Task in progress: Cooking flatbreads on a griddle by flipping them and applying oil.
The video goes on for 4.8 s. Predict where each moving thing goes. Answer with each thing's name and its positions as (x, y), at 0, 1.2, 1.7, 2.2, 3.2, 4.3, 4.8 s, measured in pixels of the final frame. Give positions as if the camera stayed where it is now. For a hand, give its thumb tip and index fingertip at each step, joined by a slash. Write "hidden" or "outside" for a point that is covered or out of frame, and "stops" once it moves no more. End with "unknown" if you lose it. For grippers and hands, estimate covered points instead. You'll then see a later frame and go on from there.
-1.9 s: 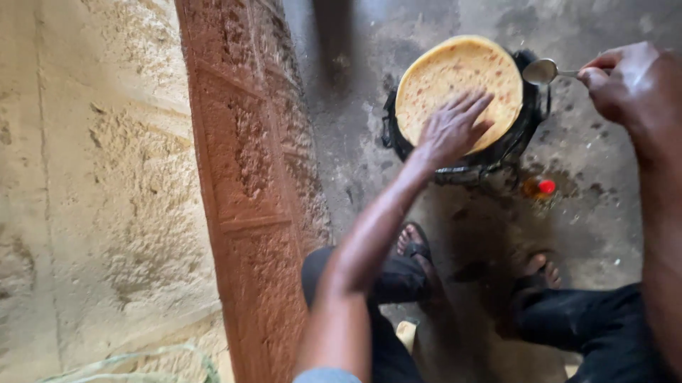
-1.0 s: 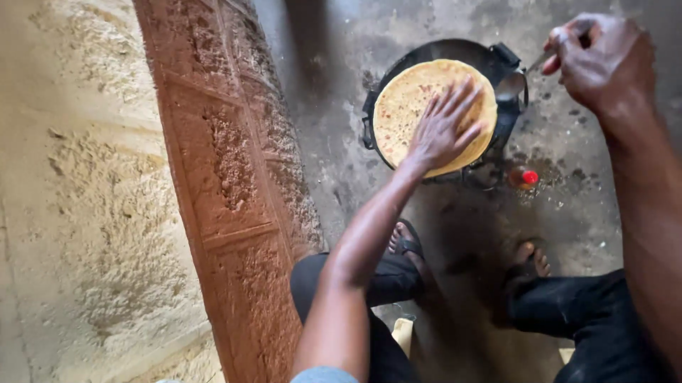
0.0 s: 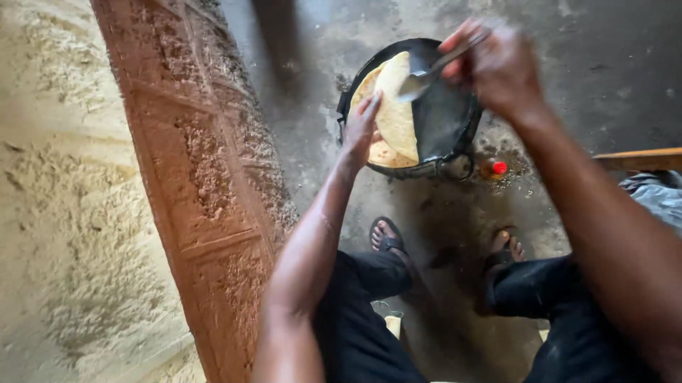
metal spoon: (439, 66) hidden hidden (588, 67) (584, 120) (540, 161) (428, 123)
oil bottle with red cap: (493, 170) (513, 154) (515, 100) (499, 119) (511, 125) (502, 181) (502, 181)
stack of browned flatbreads: (386, 112) (386, 121) (388, 119) (390, 120) (397, 107) (398, 102) (382, 114)
left hand: (377, 94)/(388, 94) (393, 119)/(400, 107) (400, 114)/(410, 104) (411, 109)/(420, 102) (435, 102)/(420, 76) (435, 102)/(417, 72) (434, 132)/(433, 129)
right hand: (472, 30)/(449, 49) (503, 150)/(523, 156) (495, 105)/(520, 105) (530, 127)/(559, 100) (489, 145)/(516, 114) (542, 154)/(544, 147) (413, 114)/(393, 106)

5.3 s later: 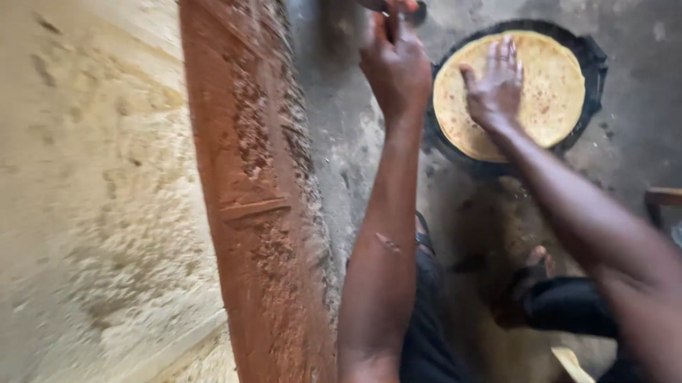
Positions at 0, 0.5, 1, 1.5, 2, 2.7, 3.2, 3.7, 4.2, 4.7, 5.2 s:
metal spoon: (394, 7) (398, 6) (415, 8) (432, 8) (433, 15) (432, 9) (420, 14) (422, 19) (416, 20) (417, 8) (424, 10)
stack of browned flatbreads: (508, 96) (515, 89) (508, 105) (525, 106) (526, 95) (519, 94) (517, 98) (514, 100) (508, 104) (512, 94) (513, 96)
left hand: (399, 13)/(408, 14) (405, 6)/(412, 0) outside/(433, 8) (439, 2)/(450, 3) outside outside/(455, 6) outside/(434, 2) (419, 1)/(441, 10) (413, 4)/(434, 14) outside/(436, 5) outside/(444, 8)
right hand: (457, 67)/(494, 39) (470, 87)/(492, 49) (453, 90)/(481, 58) (459, 94)/(482, 59) (456, 95)/(469, 56) (459, 140)/(447, 112) (467, 129)/(451, 99) (461, 130)/(456, 98) (456, 131)/(446, 93) (460, 116)/(452, 78) (467, 128)/(458, 90)

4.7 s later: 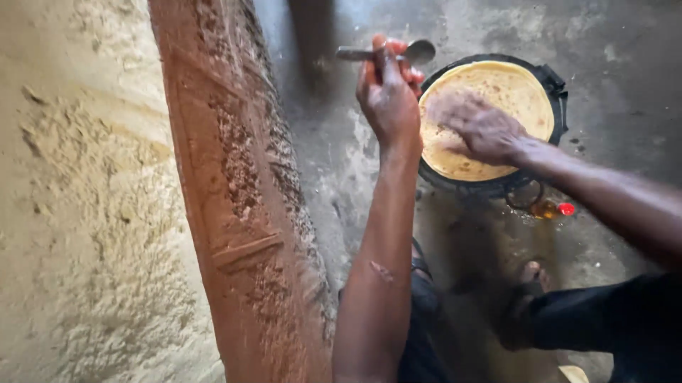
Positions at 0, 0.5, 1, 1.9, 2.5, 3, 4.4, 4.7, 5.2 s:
metal spoon: (388, 54) (394, 56) (384, 56) (393, 63) (628, 81) (610, 82) (620, 61) (610, 77) (587, 82)
left hand: (377, 41)/(405, 50) (384, 43)/(412, 53) (375, 43)/(401, 51) (403, 51)/(410, 60) (531, 136)/(530, 99) (522, 137)/(519, 99) (510, 151)/(525, 120) (518, 99)/(499, 75) (500, 94)/(475, 79)
right hand: (440, 144)/(429, 109) (448, 155)/(435, 120) (443, 145)/(433, 113) (445, 153)/(435, 123) (619, 78)/(578, 85) (626, 67)/(599, 75) (650, 29)/(616, 52) (630, 44)/(603, 72) (608, 59)/(580, 85)

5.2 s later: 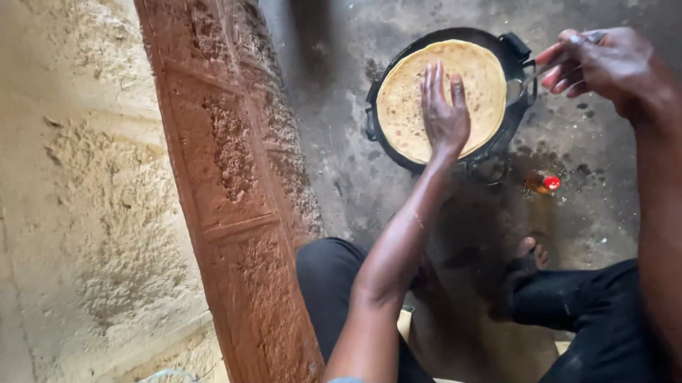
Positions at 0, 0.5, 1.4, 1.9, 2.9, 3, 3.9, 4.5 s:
metal spoon: (546, 57) (407, 105) hidden outside outside outside outside hidden
stack of browned flatbreads: (441, 101) (398, 76) outside outside outside outside outside outside
left hand: (455, 78)/(438, 63) (418, 93)/(417, 85) outside outside outside outside outside outside
right hand: (564, 32)/(540, 62) (393, 129)/(405, 132) unknown

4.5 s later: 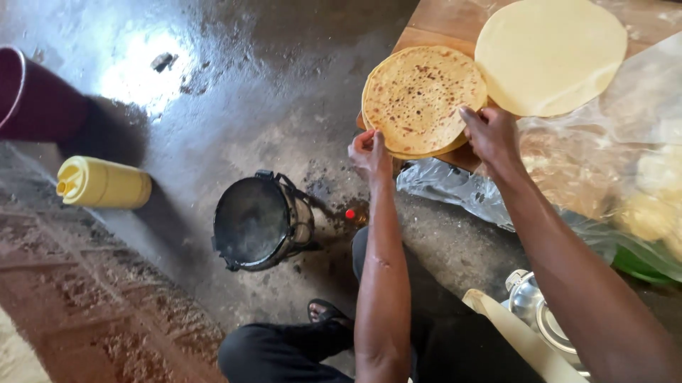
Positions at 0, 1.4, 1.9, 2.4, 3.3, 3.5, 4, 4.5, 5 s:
pale raw dough round: (550, 55) (549, 55) (544, 52) (468, 112) (258, 268) (254, 264) (255, 218) stops
left hand: (380, 133)/(374, 133) (371, 129)/(368, 125) (462, 86)/(461, 67) (456, 93)/(458, 76) (247, 229)/(250, 211) (231, 242)/(234, 225) (269, 205)/(257, 202) (268, 200)/(249, 196) (268, 199)/(248, 199)
right hand: (464, 112)/(466, 123) (607, 33)/(645, 26) (570, 12)/(580, 5) (514, 208)/(512, 199) (305, 207)/(305, 208) (278, 167)/(276, 168) (270, 168)/(270, 170) (268, 173)/(268, 176) (268, 178)/(267, 178)

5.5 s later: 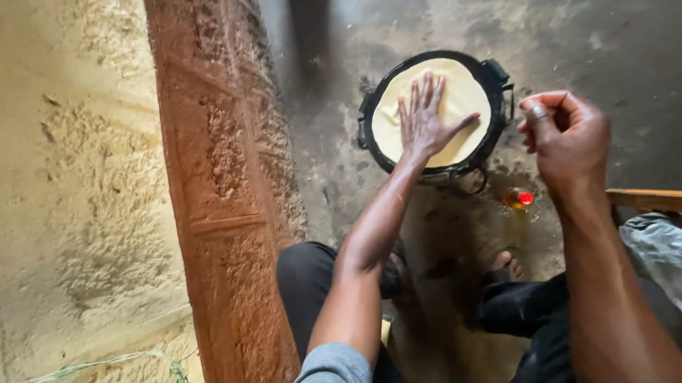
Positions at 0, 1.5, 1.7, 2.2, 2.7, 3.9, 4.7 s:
metal spoon: hidden hidden hidden outside outside (495, 88) (500, 113)
stack of browned flatbreads: outside outside outside outside outside (440, 113) (443, 117)
pale raw dough round: (430, 113) (470, 143) (470, 143) (470, 143) (470, 143) (470, 143) hidden
left hand: (475, 118)/(441, 76) (655, 163)/(680, 129) outside outside outside (392, 112)/(389, 105) (395, 111)/(389, 95)
right hand: (525, 103)/(524, 108) outside outside outside outside (480, 93)/(489, 97) (495, 116)/(507, 125)

